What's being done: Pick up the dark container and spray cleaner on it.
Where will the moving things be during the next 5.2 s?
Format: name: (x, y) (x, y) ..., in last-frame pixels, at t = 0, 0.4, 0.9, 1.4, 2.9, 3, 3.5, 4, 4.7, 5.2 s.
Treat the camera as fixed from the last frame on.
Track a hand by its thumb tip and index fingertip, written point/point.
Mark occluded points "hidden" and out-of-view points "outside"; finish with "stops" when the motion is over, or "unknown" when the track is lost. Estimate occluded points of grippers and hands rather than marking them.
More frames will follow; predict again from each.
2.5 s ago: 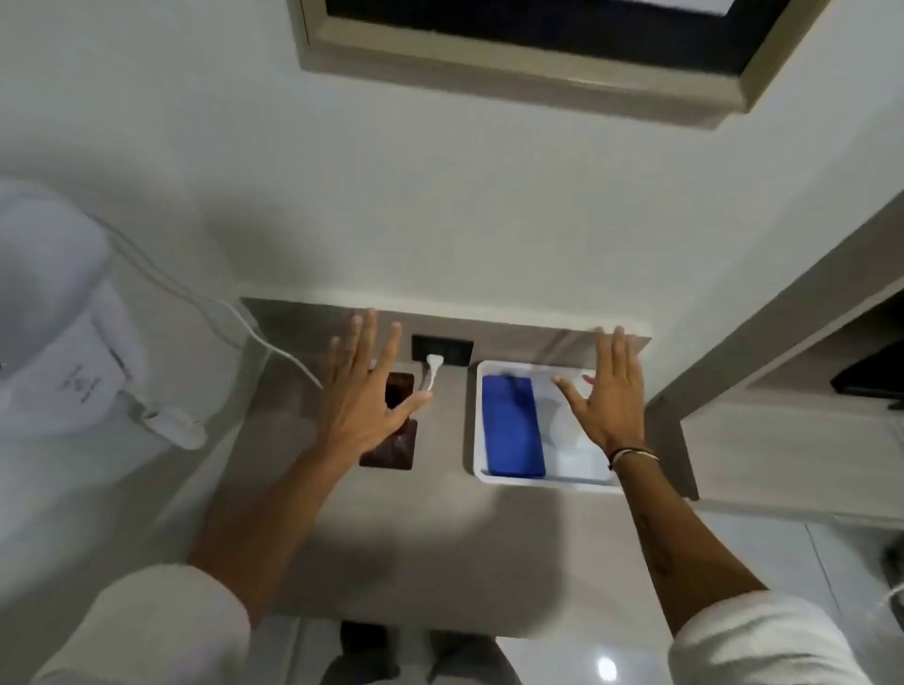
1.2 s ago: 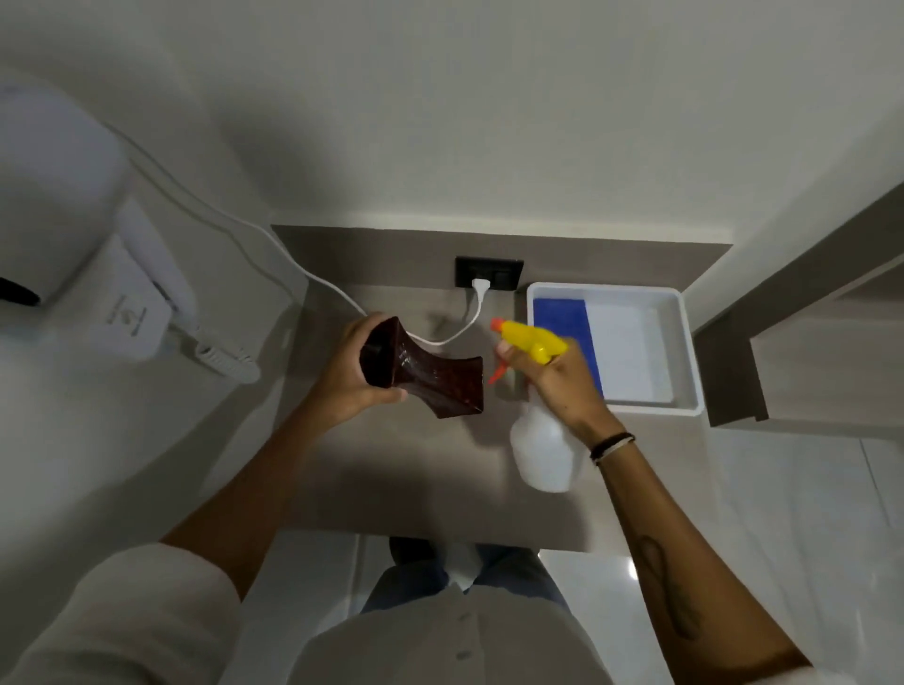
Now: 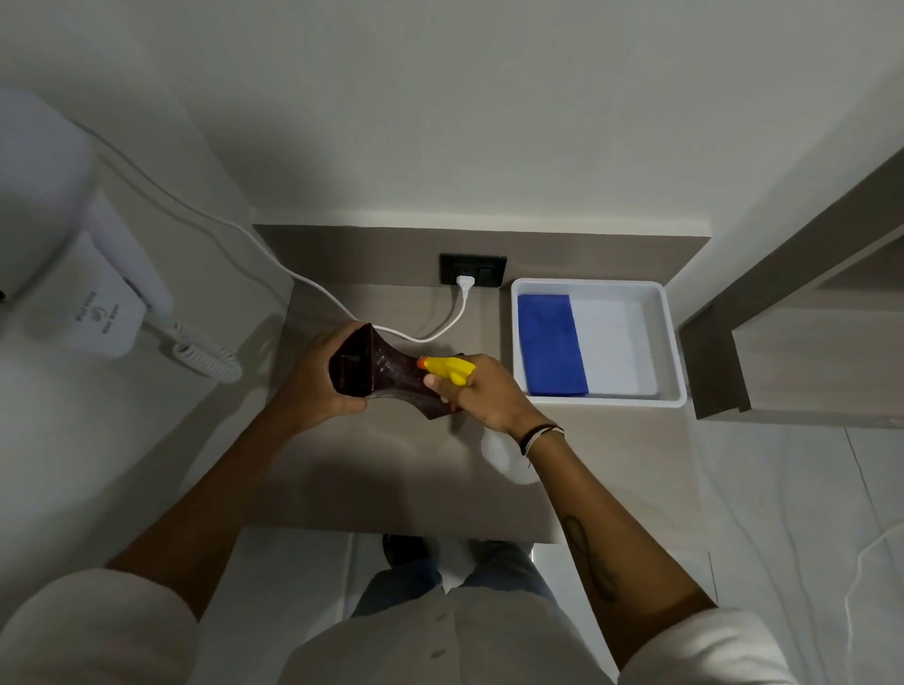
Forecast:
dark red vase: (394, 371) (403, 375) (397, 369) (401, 363) (406, 353) (401, 352) (416, 371) (399, 374) (408, 371) (415, 355)
white spray bottle with yellow nozzle: (494, 429) (507, 399) (502, 400) (510, 400) (504, 404) (493, 401) (534, 417) (511, 424) (528, 426) (609, 325)
left hand: (366, 409)/(363, 332) (381, 354)/(357, 338) (381, 341)/(362, 333) (392, 393)/(382, 328) (387, 343)/(375, 307) (386, 349)/(375, 311) (391, 381)/(386, 321) (389, 359)/(381, 335) (396, 354)/(383, 343) (416, 382)/(398, 306)
right hand: (428, 377)/(426, 365) (458, 377)/(466, 375) (428, 380)/(433, 367) (433, 384)/(441, 368) (427, 386)/(443, 377) (418, 383)/(430, 375) (460, 390)/(469, 380) (439, 399)/(445, 382) (467, 397)/(478, 392) (608, 293)/(628, 271)

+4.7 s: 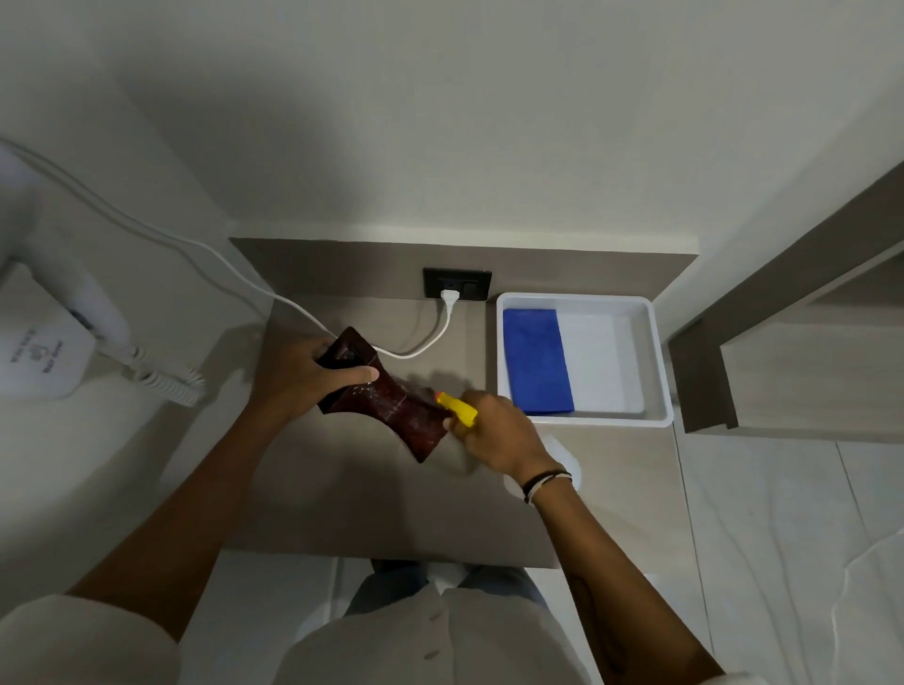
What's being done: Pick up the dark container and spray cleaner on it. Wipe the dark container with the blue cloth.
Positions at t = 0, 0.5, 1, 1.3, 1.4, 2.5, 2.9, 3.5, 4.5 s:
dark red vase: (384, 397) (390, 380) (394, 386) (393, 385) (393, 385) (396, 385) (380, 400) (349, 413) (371, 406)
white spray bottle with yellow nozzle: (511, 448) (594, 344) (609, 348) stops
blue cloth: (537, 362) (537, 362) (537, 362) (537, 362) (537, 362) (532, 338) (507, 420) (417, 400) (455, 438)
left hand: (373, 378)/(360, 365) (393, 407)/(376, 326) (397, 424)/(387, 339) (396, 424)/(383, 343) (396, 421)/(382, 346) (399, 418)/(385, 340) (358, 439)/(354, 359) (337, 456)/(327, 380) (344, 423)/(333, 389)
right hand: (447, 421)/(459, 415) (592, 315)/(613, 291) (607, 328)/(643, 304) (529, 351)/(539, 316) (516, 369)/(523, 327) (540, 342)/(540, 319) (525, 428)/(540, 388) (435, 444)/(423, 389) (472, 441)/(471, 399)

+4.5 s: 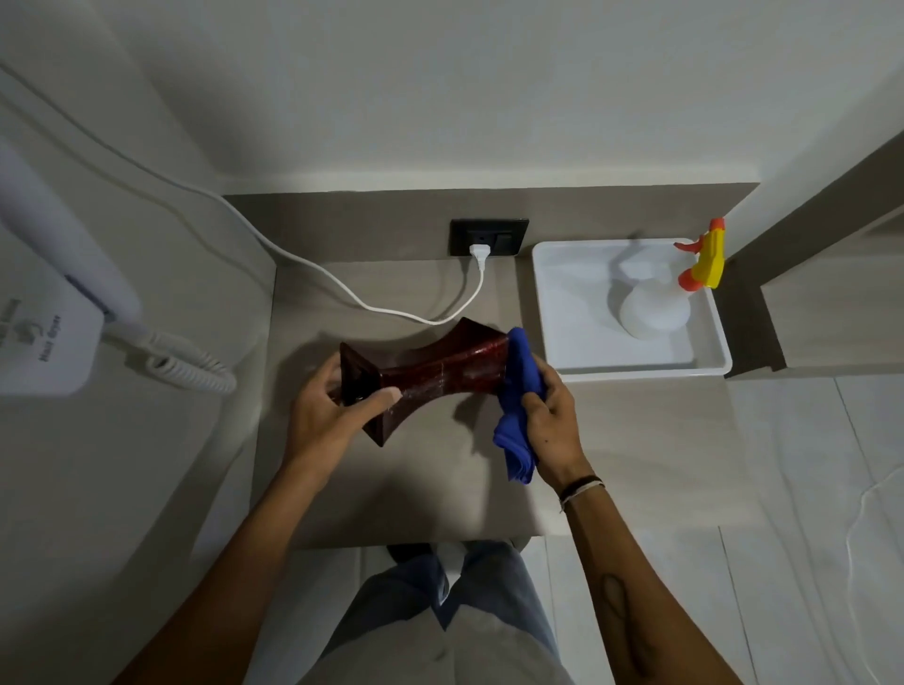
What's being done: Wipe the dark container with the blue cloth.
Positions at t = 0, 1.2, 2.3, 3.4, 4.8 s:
dark red vase: (425, 377) (412, 371) (443, 362) (435, 369) (444, 370)
blue cloth: (517, 404) (481, 341) (407, 349) (505, 377) (411, 354)
left hand: (399, 399)/(377, 361) (407, 426)/(380, 349) (413, 418)/(397, 342) (422, 434)/(364, 312) (405, 422)/(378, 350)
right hand: (531, 406)/(523, 361) (487, 397)/(476, 332) (436, 419)/(413, 346) (511, 387)/(515, 330) (437, 434)/(410, 359)

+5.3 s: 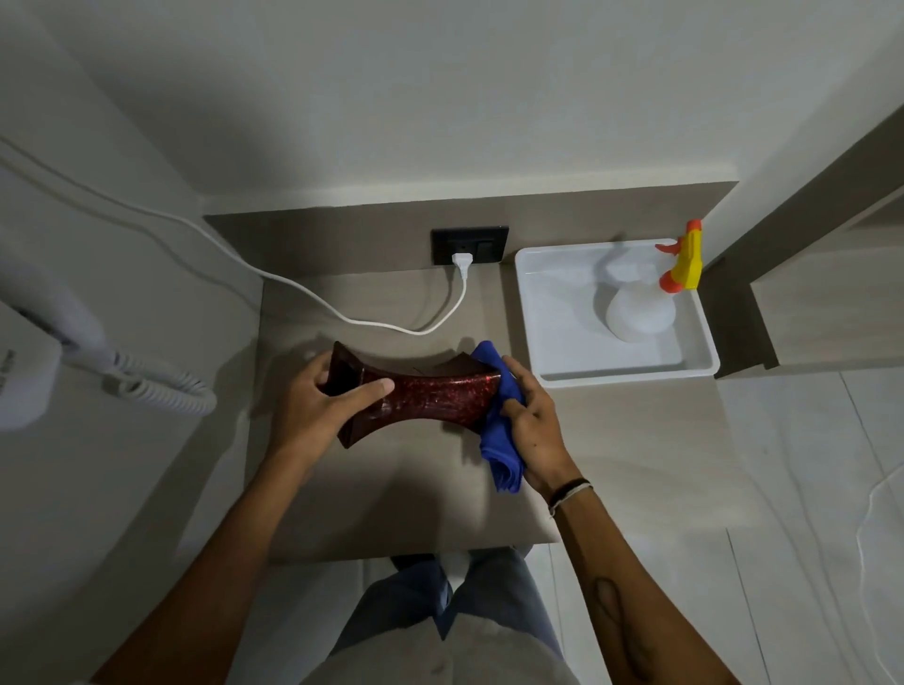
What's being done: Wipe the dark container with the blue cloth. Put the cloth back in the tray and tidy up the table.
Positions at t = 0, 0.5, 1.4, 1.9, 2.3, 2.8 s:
dark red vase: (420, 395) (411, 374) (433, 372) (437, 354) stops
blue cloth: (500, 415) (446, 357) (505, 403) (586, 308) (556, 303) (555, 303)
left hand: (392, 385)/(370, 352) (383, 420)/(369, 332) (401, 416)/(388, 322) (420, 395)/(405, 303) (419, 403)/(404, 309) (457, 397)/(404, 291)
right hand: (511, 412)/(504, 362) (444, 419)/(447, 352) (519, 426)/(519, 369) (599, 316)/(589, 268) (533, 344)/(542, 294) (535, 333)/(548, 288)

